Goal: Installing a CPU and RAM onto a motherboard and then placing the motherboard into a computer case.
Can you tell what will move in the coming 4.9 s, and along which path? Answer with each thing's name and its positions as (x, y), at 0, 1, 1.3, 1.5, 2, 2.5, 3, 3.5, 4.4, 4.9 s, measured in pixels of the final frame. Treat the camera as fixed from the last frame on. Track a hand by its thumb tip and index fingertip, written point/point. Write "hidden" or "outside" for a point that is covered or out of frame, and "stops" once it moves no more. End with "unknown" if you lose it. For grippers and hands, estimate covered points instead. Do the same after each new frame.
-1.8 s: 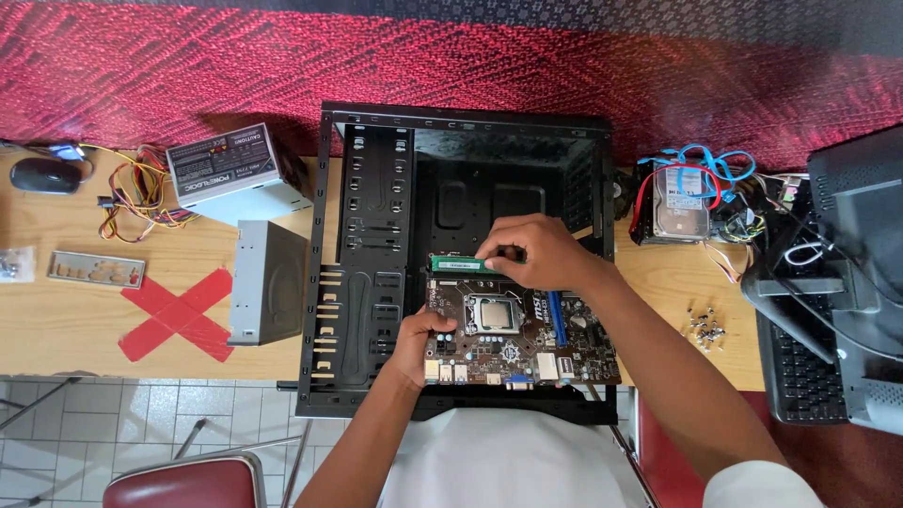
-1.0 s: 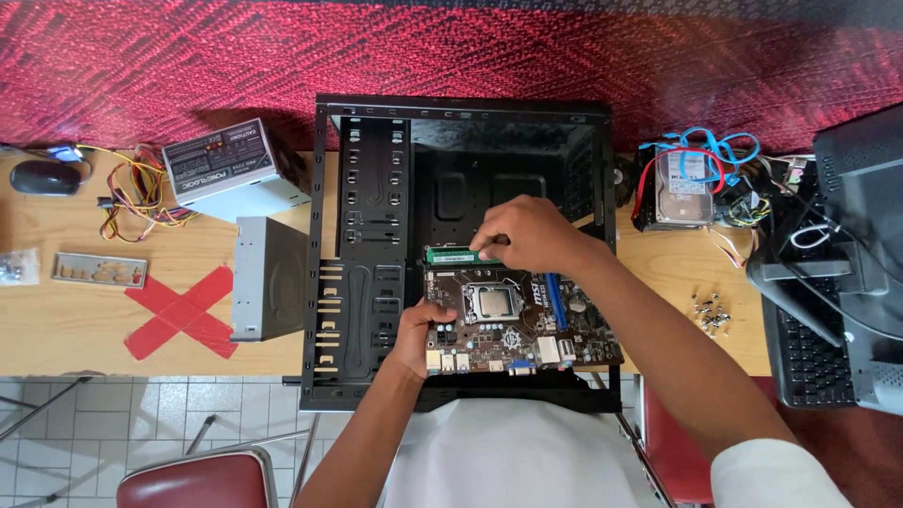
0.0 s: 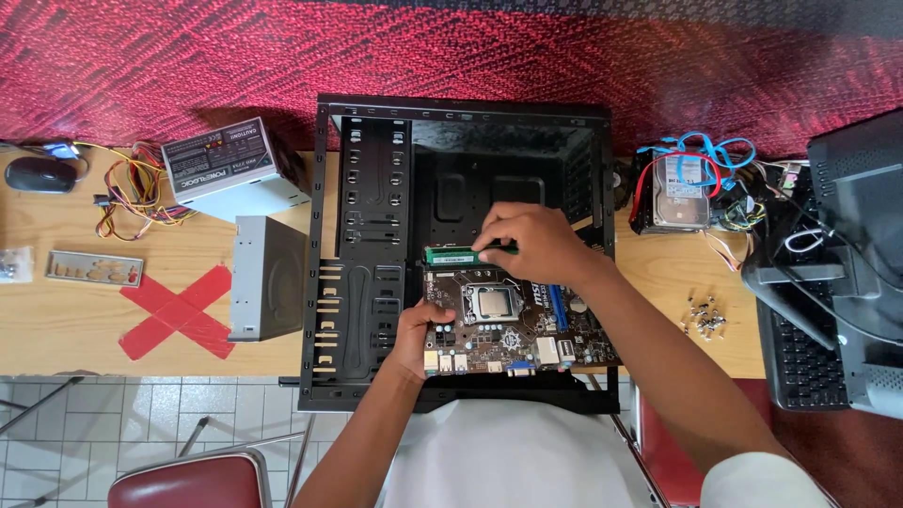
brown MSI motherboard: (518, 310) (523, 315) (527, 316) (531, 323) (547, 325) (563, 339) (561, 345) stops
green RAM stick: (480, 257) (493, 263) (499, 266) (503, 273) (519, 283) (540, 306) (539, 311) (536, 316) (531, 320) (533, 344)
left hand: (439, 321)/(442, 293) (456, 325)/(445, 289) (469, 332)/(459, 283) (482, 319)/(451, 279) (451, 306)/(444, 263) (473, 321)/(469, 269) (480, 323)/(474, 273) (473, 329)/(470, 284) (491, 337)/(476, 280) (513, 370)/(487, 303)
right hand: (484, 256)/(481, 254) (558, 260)/(602, 239) (566, 261)/(604, 240) (565, 275)/(597, 247) (588, 300)/(647, 237) (624, 323)/(684, 258) (618, 324)/(669, 263) (618, 331)/(677, 269) (604, 338)/(668, 268) (584, 364)/(676, 278)

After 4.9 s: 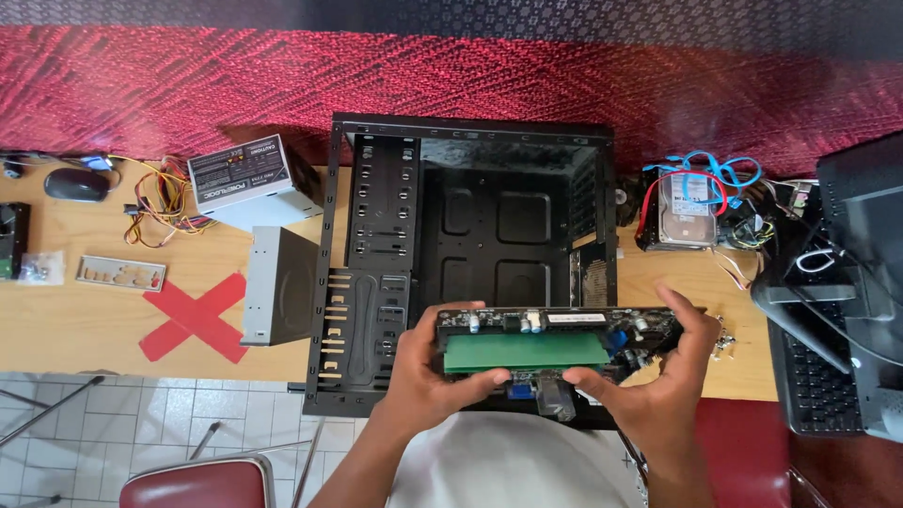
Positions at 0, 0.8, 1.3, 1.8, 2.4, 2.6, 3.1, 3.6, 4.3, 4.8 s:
left hand: (504, 376)/(481, 310) (510, 362)/(469, 291) (478, 363)/(456, 281) (492, 366)/(484, 298) (468, 351)/(465, 299) (465, 354)/(461, 303) (491, 356)/(466, 305) (515, 371)/(459, 316) (489, 359)/(472, 310) (475, 355)/(479, 300)
right hand: (575, 372)/(666, 289) (558, 357)/(647, 291) (588, 354)/(648, 276) (597, 351)/(653, 293) (592, 341)/(641, 289) (584, 354)/(642, 289) (578, 358)/(661, 299) (569, 369)/(669, 306) (594, 358)/(659, 295) (609, 354)/(666, 294)

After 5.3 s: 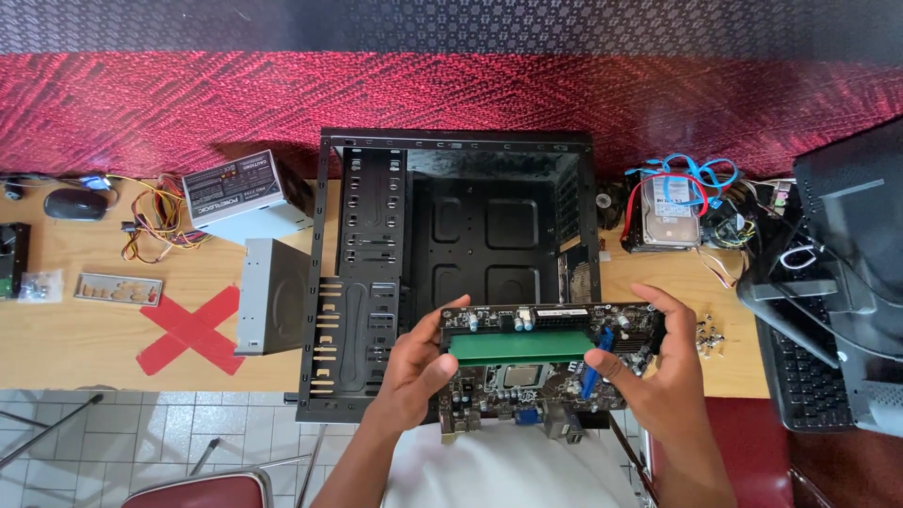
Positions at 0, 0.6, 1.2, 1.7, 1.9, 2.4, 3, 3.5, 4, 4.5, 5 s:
brown MSI motherboard: (545, 367) (537, 362) (526, 357) (528, 352) (524, 354) (523, 349) (536, 360) (535, 361) (522, 352) (521, 361) (530, 353)
green RAM stick: (521, 347) (513, 349) (500, 342) (504, 343) (499, 348) (498, 336) (512, 342) (510, 337) (488, 305) (484, 311) (492, 296)
left hand: (450, 360)/(466, 301) (482, 369)/(464, 314) (481, 357)/(451, 311) (479, 354)/(454, 312) (469, 357)/(452, 314) (465, 346)/(448, 300) (454, 354)/(463, 307) (458, 353)/(454, 297) (446, 316)/(436, 291) (445, 328)/(444, 302) (433, 324)/(440, 292)
right hand: (593, 350)/(635, 289) (565, 364)/(635, 291) (550, 355)/(615, 295) (555, 354)/(619, 292) (554, 355)/(612, 295) (565, 343)/(606, 289) (584, 346)/(623, 294) (576, 348)/(621, 276) (558, 320)/(609, 260) (574, 335)/(586, 281) (587, 327)/(585, 283)

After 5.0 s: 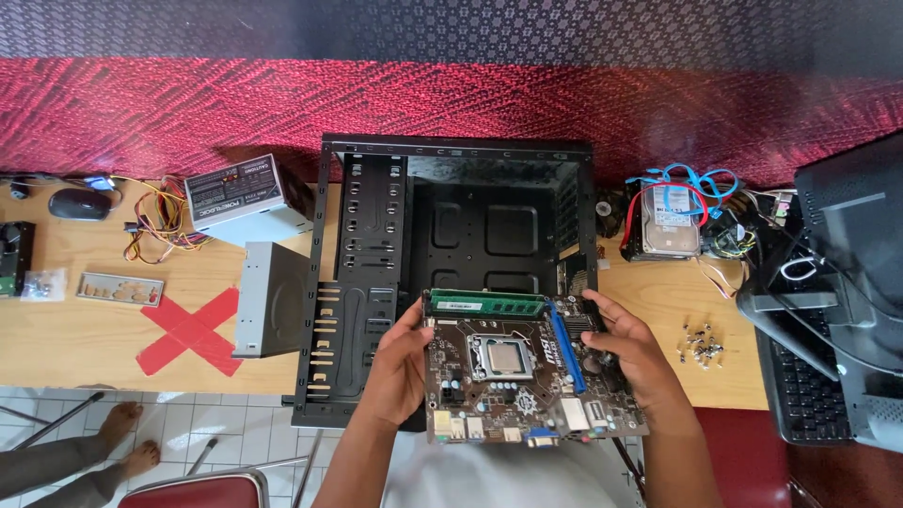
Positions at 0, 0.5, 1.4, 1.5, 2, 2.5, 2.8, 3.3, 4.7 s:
brown MSI motherboard: (525, 361) (529, 354) (532, 337) (529, 339) (537, 347) (532, 349) (528, 348) (530, 351) (547, 356)
green RAM stick: (488, 303) (492, 304) (497, 350) (496, 353) (503, 363) (498, 371) (491, 368) (495, 371) (515, 377)
left hand: (428, 330)/(437, 298) (442, 316)/(429, 281) (455, 379)/(424, 320) (454, 381)/(423, 323) (465, 387)/(433, 329) (479, 392)/(437, 323) (490, 396)/(431, 323) (483, 396)/(431, 324) (463, 404)/(443, 310)
right hand: (583, 336)/(582, 292) (593, 332)/(621, 268) (555, 363)/(645, 296) (554, 362)/(643, 298) (562, 376)/(651, 314) (552, 388)/(657, 334) (531, 389)/(652, 337) (538, 392)/(655, 333) (613, 377)/(675, 322)

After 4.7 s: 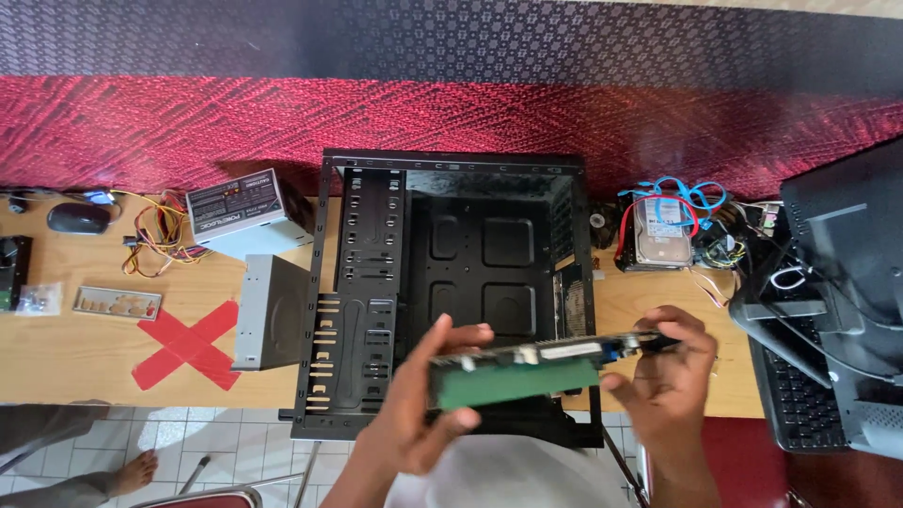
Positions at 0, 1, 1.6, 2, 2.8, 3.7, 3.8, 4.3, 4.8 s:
brown MSI motherboard: (547, 361) (588, 367) (558, 363) (569, 365) (525, 381) (544, 372) (537, 375) (528, 383) (549, 383)
green RAM stick: (516, 382) (566, 399) (537, 374) (545, 384) (495, 330) (524, 300) (517, 304) (515, 305) (533, 298)
left hand: (467, 409)/(446, 317) (532, 435)/(513, 341) (513, 406)/(493, 328) (518, 408)/(493, 347) (446, 313)/(450, 301) (468, 389)/(461, 312) (460, 391)/(454, 313) (423, 394)/(448, 324) (443, 374)/(448, 287)
right hand: (612, 383)/(670, 327) (628, 399)/(687, 321) (601, 379)/(656, 310) (601, 390)/(680, 316) (553, 331)/(576, 300) (589, 351)/(580, 317) (584, 355)/(577, 322) (607, 348)/(595, 326) (651, 388)/(627, 359)

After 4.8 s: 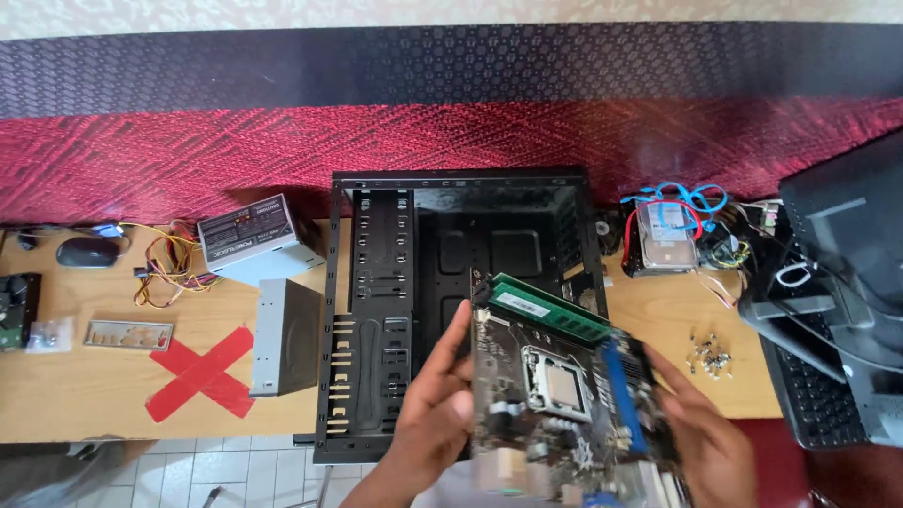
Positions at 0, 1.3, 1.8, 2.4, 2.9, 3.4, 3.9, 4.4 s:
brown MSI motherboard: (573, 398) (590, 389) (546, 375) (443, 388) (401, 333) (501, 366) (537, 355) (387, 322)
green RAM stick: (550, 313) (547, 312) (508, 313) (390, 337) (335, 317) (464, 333) (499, 299) (329, 302)
left hand: (473, 396)/(467, 308) (461, 368)/(459, 317) (448, 371)/(440, 326) (358, 405)/(363, 377) (368, 375)/(359, 350) (459, 392)/(435, 368) (467, 347)/(459, 324) (359, 345)/(338, 330)
right hand: (673, 397)/(645, 368) (693, 404)/(705, 371) (631, 374)/(653, 311) (637, 356)/(613, 318) (637, 293)/(641, 297) (619, 295)/(601, 279) (611, 329)/(599, 315) (624, 317)/(619, 304)

